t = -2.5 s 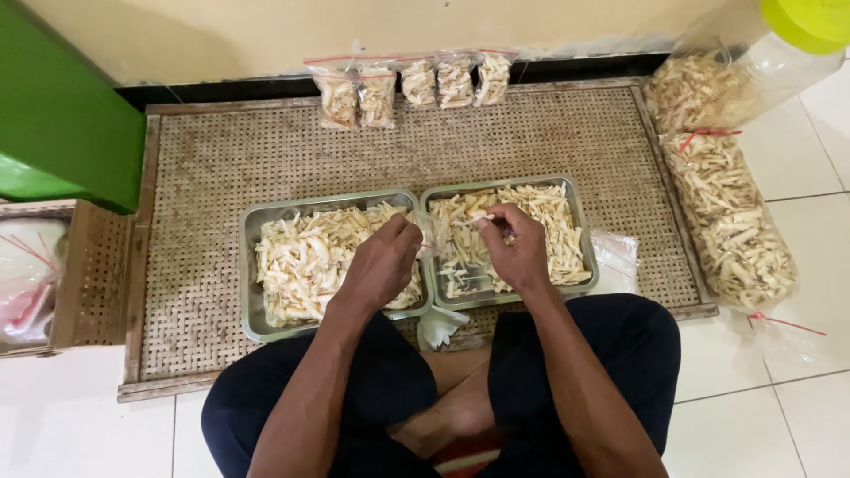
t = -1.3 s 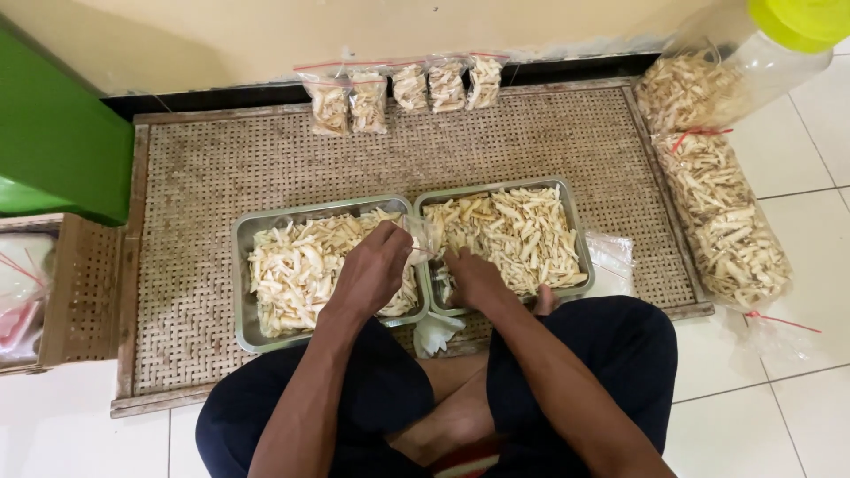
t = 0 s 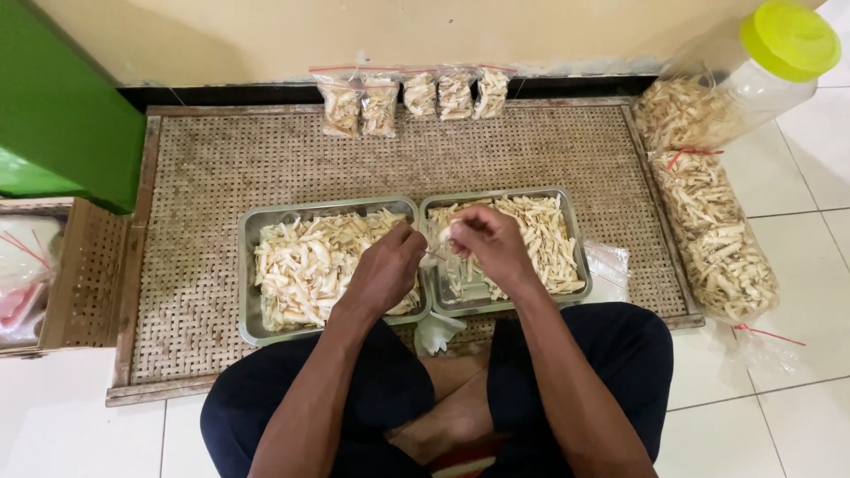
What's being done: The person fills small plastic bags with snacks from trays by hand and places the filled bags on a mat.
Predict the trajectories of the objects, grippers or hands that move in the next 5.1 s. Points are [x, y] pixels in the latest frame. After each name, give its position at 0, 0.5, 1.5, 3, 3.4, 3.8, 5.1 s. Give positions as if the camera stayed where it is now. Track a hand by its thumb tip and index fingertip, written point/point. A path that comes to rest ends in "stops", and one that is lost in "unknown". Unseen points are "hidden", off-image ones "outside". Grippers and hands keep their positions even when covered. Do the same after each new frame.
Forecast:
right hand: [454, 228]/[452, 222] [444, 234]/[436, 234] [471, 278]/[473, 269] [450, 227]/[458, 215] [439, 231]/[436, 227] [439, 236]/[434, 232] [476, 288]/[473, 280]

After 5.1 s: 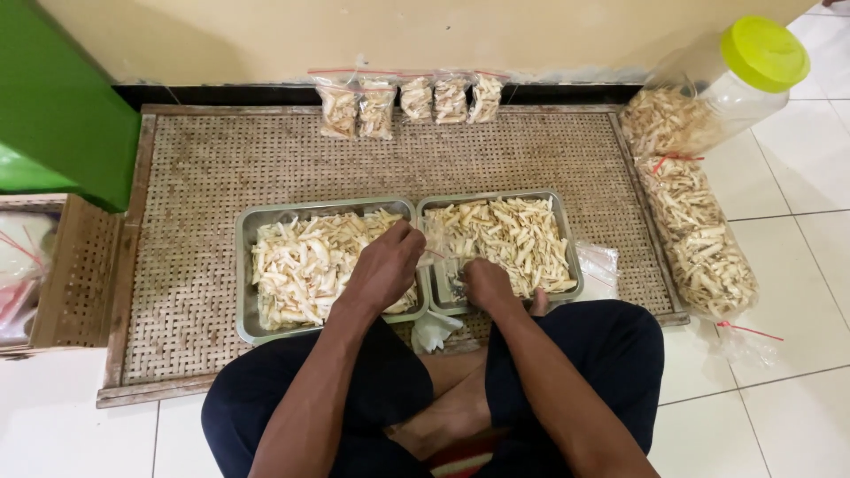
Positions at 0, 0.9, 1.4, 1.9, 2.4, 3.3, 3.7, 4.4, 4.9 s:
small clear zip bag: [433, 246] [435, 248] [436, 244] [438, 235] [422, 223] [443, 243] [437, 252] [386, 243] [400, 252]
left hand: [419, 246]/[419, 250] [419, 246]/[420, 252] [412, 249]/[425, 231] [428, 251]/[412, 210] [399, 231]/[404, 225] [404, 241]/[407, 229] [408, 243]/[414, 235] [360, 235]/[362, 230] [370, 243]/[369, 239]
right hand: [470, 289]/[467, 282] [443, 231]/[442, 223] [450, 237]/[449, 234] [462, 217]/[458, 211] [431, 232]/[441, 200] [463, 240]/[459, 237] [471, 219]/[463, 228] [441, 266]/[433, 250] [459, 244]/[457, 240]

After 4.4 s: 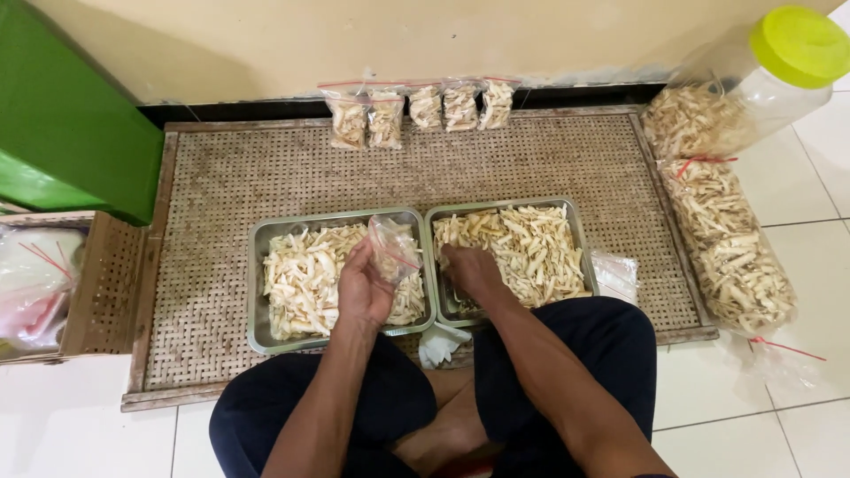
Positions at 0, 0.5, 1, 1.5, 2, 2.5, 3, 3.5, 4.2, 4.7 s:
small clear zip bag: [393, 250] [408, 258] [411, 258] [416, 264] [419, 265] [424, 260] stops
pale snack stick: hidden [461, 261] [447, 254] [424, 277] [423, 278] hidden hidden hidden hidden hidden
left hand: [367, 242]/[369, 237] [379, 249]/[378, 246] [385, 252]/[383, 247] [391, 248]/[391, 243] [395, 250]/[395, 242] [415, 270]/[402, 234] [422, 269]/[406, 229] [426, 268]/[405, 229] [416, 260]/[397, 226] [421, 271]/[406, 233]
right hand: [452, 270]/[444, 254] [467, 249]/[465, 245] [463, 246]/[466, 240] [436, 259]/[435, 260] [447, 277]/[437, 279] [450, 284]/[453, 277] [447, 267]/[451, 271] [450, 267]/[453, 274] [449, 265]/[453, 266] [451, 261]/[445, 264]

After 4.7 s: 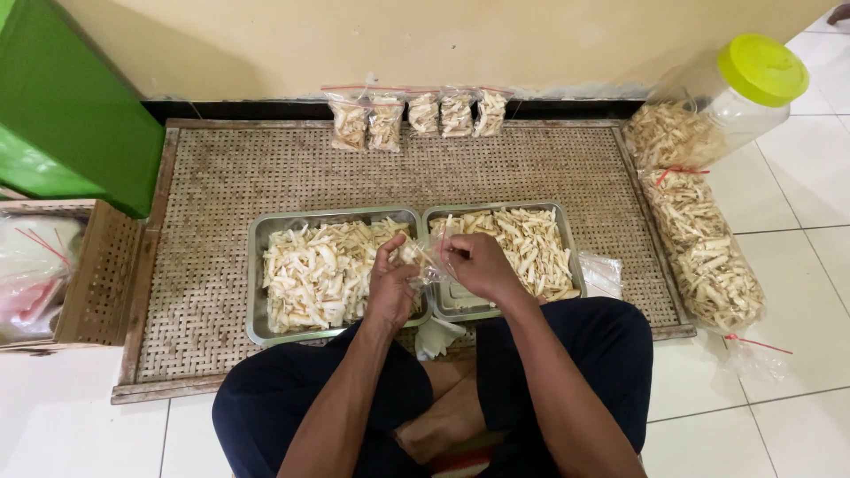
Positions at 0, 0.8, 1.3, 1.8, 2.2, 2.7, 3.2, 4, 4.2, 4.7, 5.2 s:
pale snack stick: hidden hidden hidden hidden hidden hidden hidden hidden hidden [459, 249] [436, 251]
left hand: [417, 269]/[404, 234] [447, 264]/[419, 249] [436, 260]/[403, 238] [436, 266]/[406, 239] [439, 272]/[407, 241] [448, 275]/[413, 243] [449, 277]/[415, 244] [450, 273]/[417, 241] [450, 276]/[417, 241] stops
right hand: [447, 259]/[441, 263] [439, 231]/[429, 224] [448, 269]/[445, 252] [456, 265]/[461, 256] [450, 271]/[455, 259] [454, 256]/[461, 237] [434, 248]/[431, 242] [463, 269]/[470, 269] [476, 265]/[472, 271] [473, 238]/[468, 234] [438, 249]/[438, 252]

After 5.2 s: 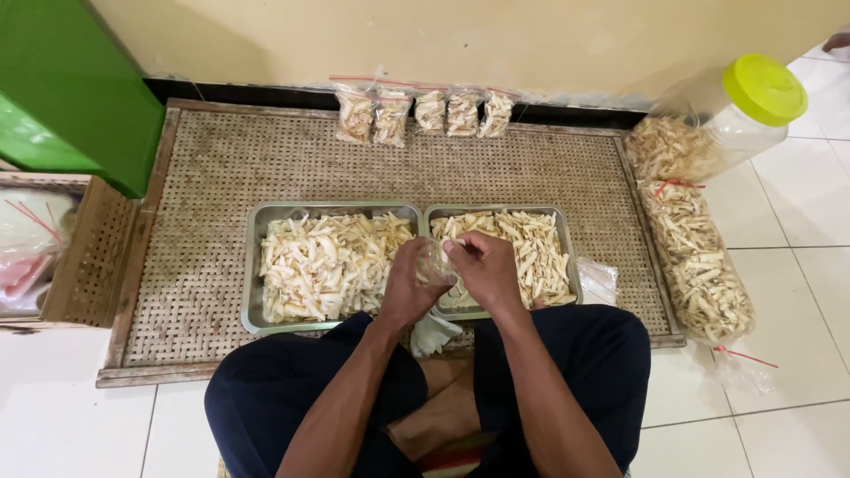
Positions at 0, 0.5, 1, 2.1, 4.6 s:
left hand: [459, 281]/[429, 238] [460, 281]/[429, 239] [454, 271]/[415, 234] [460, 274]/[426, 233] [450, 262]/[413, 229]
right hand: [449, 247]/[448, 251] [458, 248]/[456, 250] [472, 282]/[480, 281] [464, 240]/[471, 238] [571, 320]/[538, 354]

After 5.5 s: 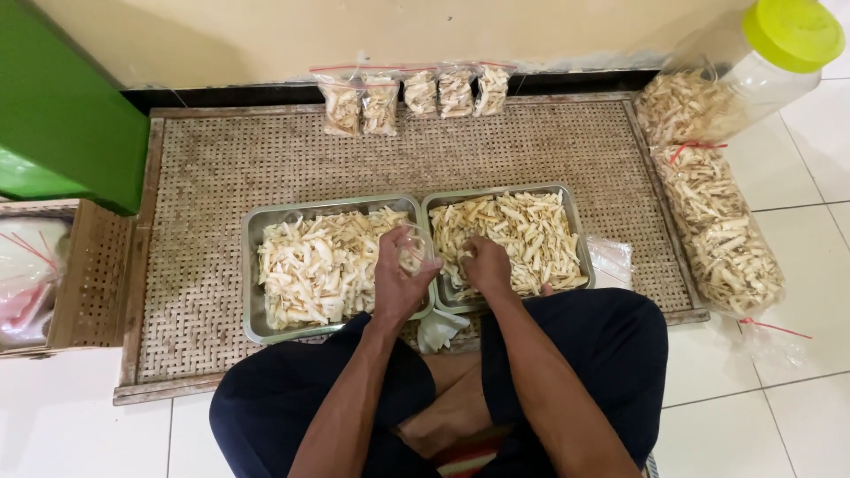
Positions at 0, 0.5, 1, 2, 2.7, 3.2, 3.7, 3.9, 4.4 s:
small clear zip bag: [413, 250] [425, 253] [425, 253] [423, 252] [435, 234] [422, 236] [411, 243] [405, 253] [412, 258]
wide pale snack piece: hidden [470, 238] [433, 251] hidden hidden hidden hidden hidden hidden
left hand: [446, 259]/[406, 224] [452, 267]/[418, 231] [452, 266]/[419, 229] [454, 268]/[420, 229] [426, 251]/[393, 220] [396, 239]/[398, 226] [378, 238]/[389, 229] [369, 234]/[390, 230] [384, 234]/[398, 238]
right hand: [464, 262]/[465, 251] [477, 240]/[482, 226] [440, 248]/[438, 237] [437, 244]/[431, 228] [452, 238]/[454, 240] [467, 216]/[467, 211] [460, 277]/[465, 273] [460, 281]/[464, 278] [457, 238]/[468, 232]

